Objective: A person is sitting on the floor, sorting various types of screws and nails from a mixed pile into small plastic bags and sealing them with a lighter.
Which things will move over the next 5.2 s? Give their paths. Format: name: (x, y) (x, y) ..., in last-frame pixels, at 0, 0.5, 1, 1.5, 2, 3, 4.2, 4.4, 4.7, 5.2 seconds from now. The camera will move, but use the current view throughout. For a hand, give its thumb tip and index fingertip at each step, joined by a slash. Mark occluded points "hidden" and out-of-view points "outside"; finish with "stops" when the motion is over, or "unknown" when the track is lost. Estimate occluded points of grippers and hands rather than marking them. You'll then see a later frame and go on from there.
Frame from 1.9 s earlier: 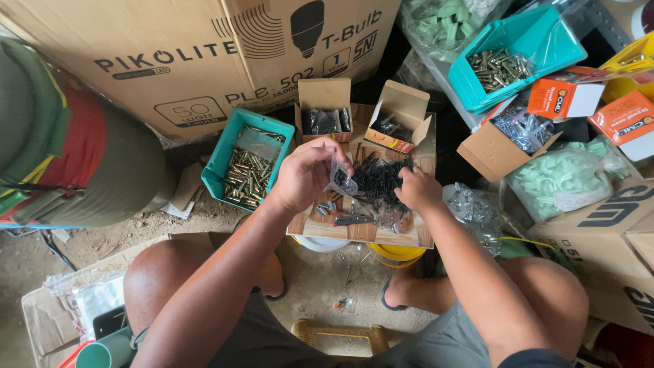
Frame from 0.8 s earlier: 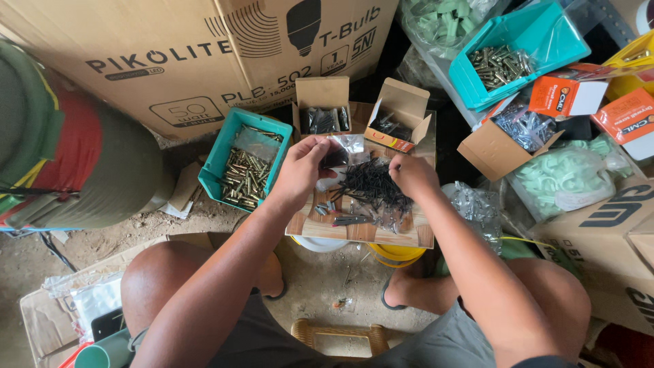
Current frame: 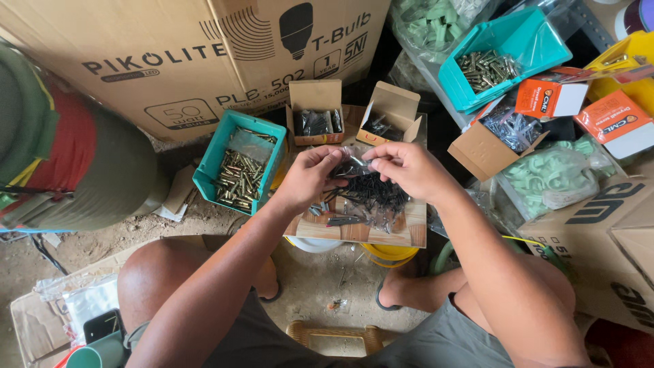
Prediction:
left hand: (338, 152)/(350, 154) (342, 156)/(351, 159) (324, 140)/(334, 145) (324, 143)/(332, 149) (325, 145)/(335, 150) (331, 142)/(339, 148) (336, 152)/(344, 157) (340, 150)/(347, 158) (338, 147)/(347, 156) (330, 142)/(338, 149)
right hand: (376, 165)/(367, 160) (362, 168)/(372, 152) (379, 147)/(379, 148) (365, 206)/(368, 204) (368, 202)/(365, 200) (374, 155)/(372, 146) (362, 159)/(358, 152) (361, 158)/(357, 151) (362, 162)/(357, 153) (383, 165)/(383, 165)

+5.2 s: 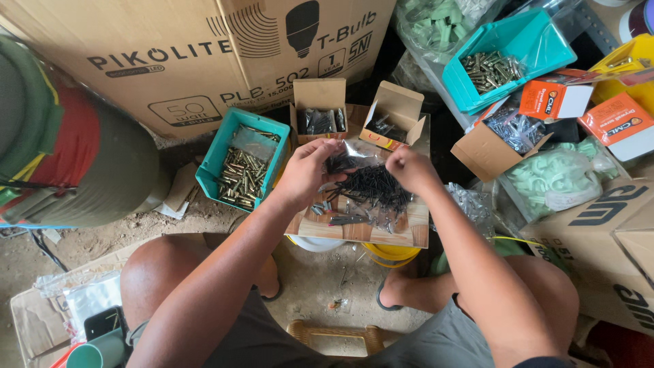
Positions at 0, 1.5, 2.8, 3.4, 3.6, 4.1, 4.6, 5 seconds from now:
black screw: hidden hidden hidden hidden hidden hidden (412, 130) (372, 150)
left hand: (335, 141)/(343, 148) (336, 142)/(346, 142) (344, 152)/(354, 154) (332, 144)/(342, 145) (332, 145)/(341, 146) (331, 143)/(341, 145) (331, 140)/(342, 143) (338, 146)/(349, 147)
right hand: (387, 164)/(386, 165) (394, 144)/(397, 138) (368, 166)/(366, 155) (387, 183)/(390, 177) (387, 189)/(385, 183) (375, 183)/(372, 172) (399, 138)/(404, 128) (377, 156)/(378, 148)

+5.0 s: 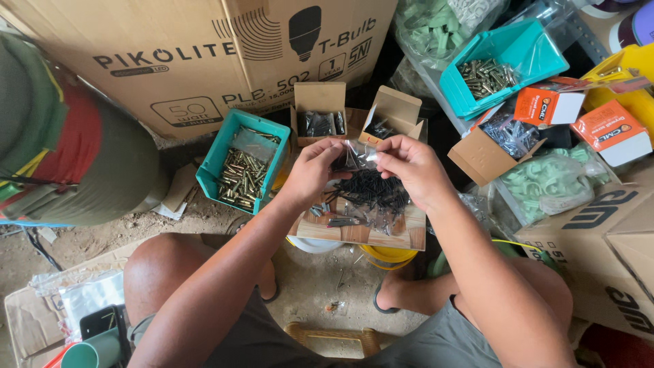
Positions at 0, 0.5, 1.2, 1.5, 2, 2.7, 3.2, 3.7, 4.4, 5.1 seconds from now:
right hand: (376, 157)/(377, 149) (380, 158)/(373, 151) (382, 148)/(377, 146) (379, 149)/(375, 148) (378, 151)/(374, 147) (375, 160)/(374, 150) (377, 150)/(376, 142) (389, 189)/(387, 194) (389, 185)/(389, 185) (377, 156)/(377, 149)

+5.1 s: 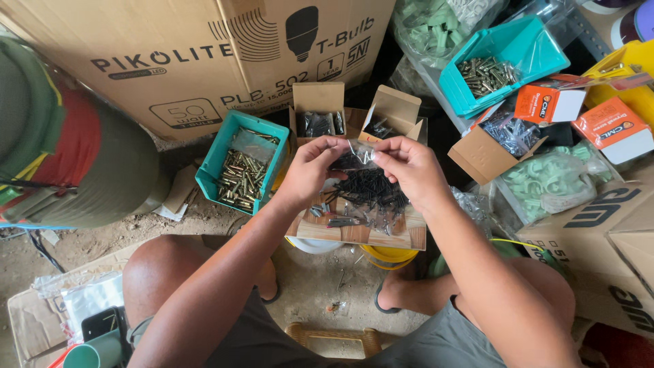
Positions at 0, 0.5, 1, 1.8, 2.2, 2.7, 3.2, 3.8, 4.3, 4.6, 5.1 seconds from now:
small clear plastic bag of black screws: (353, 156) (357, 156) (362, 170) (345, 155) (341, 155) (337, 155) (341, 153) (349, 159) (352, 161) (352, 167) (353, 160)
left hand: (340, 147)/(349, 143) (344, 147)/(349, 144) (355, 157)/(359, 158) (328, 137)/(335, 145) (325, 138)/(332, 146) (322, 137)/(329, 145) (323, 137)/(331, 143) (330, 143)/(340, 146) (336, 146)/(345, 149) (341, 151)/(351, 155) (333, 145)/(344, 147)
right hand: (376, 156)/(375, 149) (376, 155)/(370, 147) (363, 162)/(365, 148) (370, 172)/(370, 172) (361, 207)/(361, 208) (363, 208)/(363, 207) (378, 157)/(377, 152) (375, 153)/(369, 153) (372, 158)/(364, 151) (366, 167)/(366, 159) (375, 152)/(377, 146)

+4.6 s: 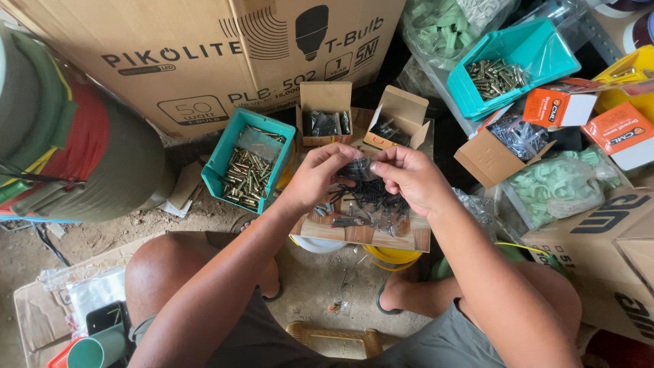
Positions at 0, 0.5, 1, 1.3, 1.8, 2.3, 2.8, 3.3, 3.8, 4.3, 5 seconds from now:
small clear plastic bag of black screws: (360, 169) (360, 161) (353, 155) (354, 154) (354, 154) (351, 149) (359, 153) (362, 156) (372, 164) (370, 163) (365, 165)
black screw: hidden hidden hidden hidden hidden (418, 131) (378, 150) (374, 148) hidden hidden hidden
left hand: (350, 152)/(359, 157) (342, 146)/(352, 148) (337, 142)/(344, 142) (338, 141)/(345, 140) (338, 141)/(345, 140) (337, 137)/(344, 139) (343, 142)/(348, 142) (354, 150)/(353, 143) (363, 162)/(361, 153) (357, 157)/(357, 152) (356, 158)/(354, 156)
right hand: (374, 169)/(374, 161) (383, 153)/(385, 147) (397, 162)/(395, 159) (398, 182)/(400, 179) (392, 184)/(390, 172) (407, 134)/(410, 129) (392, 151)/(390, 144) (388, 151)/(381, 144) (384, 154)/(377, 144) (383, 153)/(378, 146) (379, 156)/(377, 147)

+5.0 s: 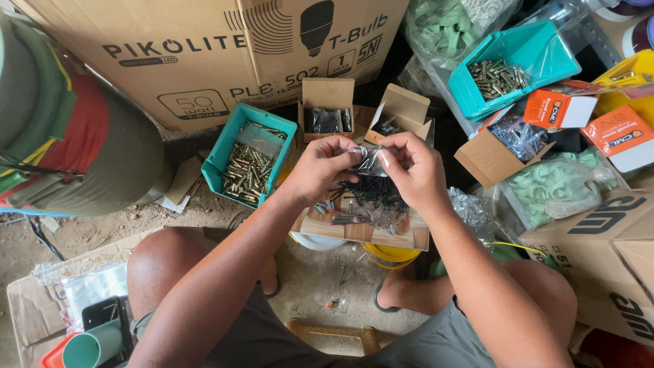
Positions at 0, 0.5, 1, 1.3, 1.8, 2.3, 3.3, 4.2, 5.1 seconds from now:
small clear plastic bag of black screws: (369, 162) (366, 158) (365, 162) (359, 156) (336, 149) (337, 149) (351, 150) (359, 158) (342, 151)
left hand: (360, 154)/(358, 153) (354, 138)/(360, 142) (356, 141)/(361, 146) (344, 136)/(352, 141) (328, 130)/(336, 134) (330, 131)/(338, 134) (336, 135)/(346, 134) (346, 141)/(356, 144) (332, 135)/(345, 135)
right hand: (383, 153)/(382, 144) (386, 147)/(380, 138) (374, 155)/(372, 148) (382, 151)/(381, 146) (393, 202)/(394, 206) (384, 204)/(388, 206) (397, 154)/(390, 153) (378, 162)/(375, 161) (391, 165)/(390, 166)

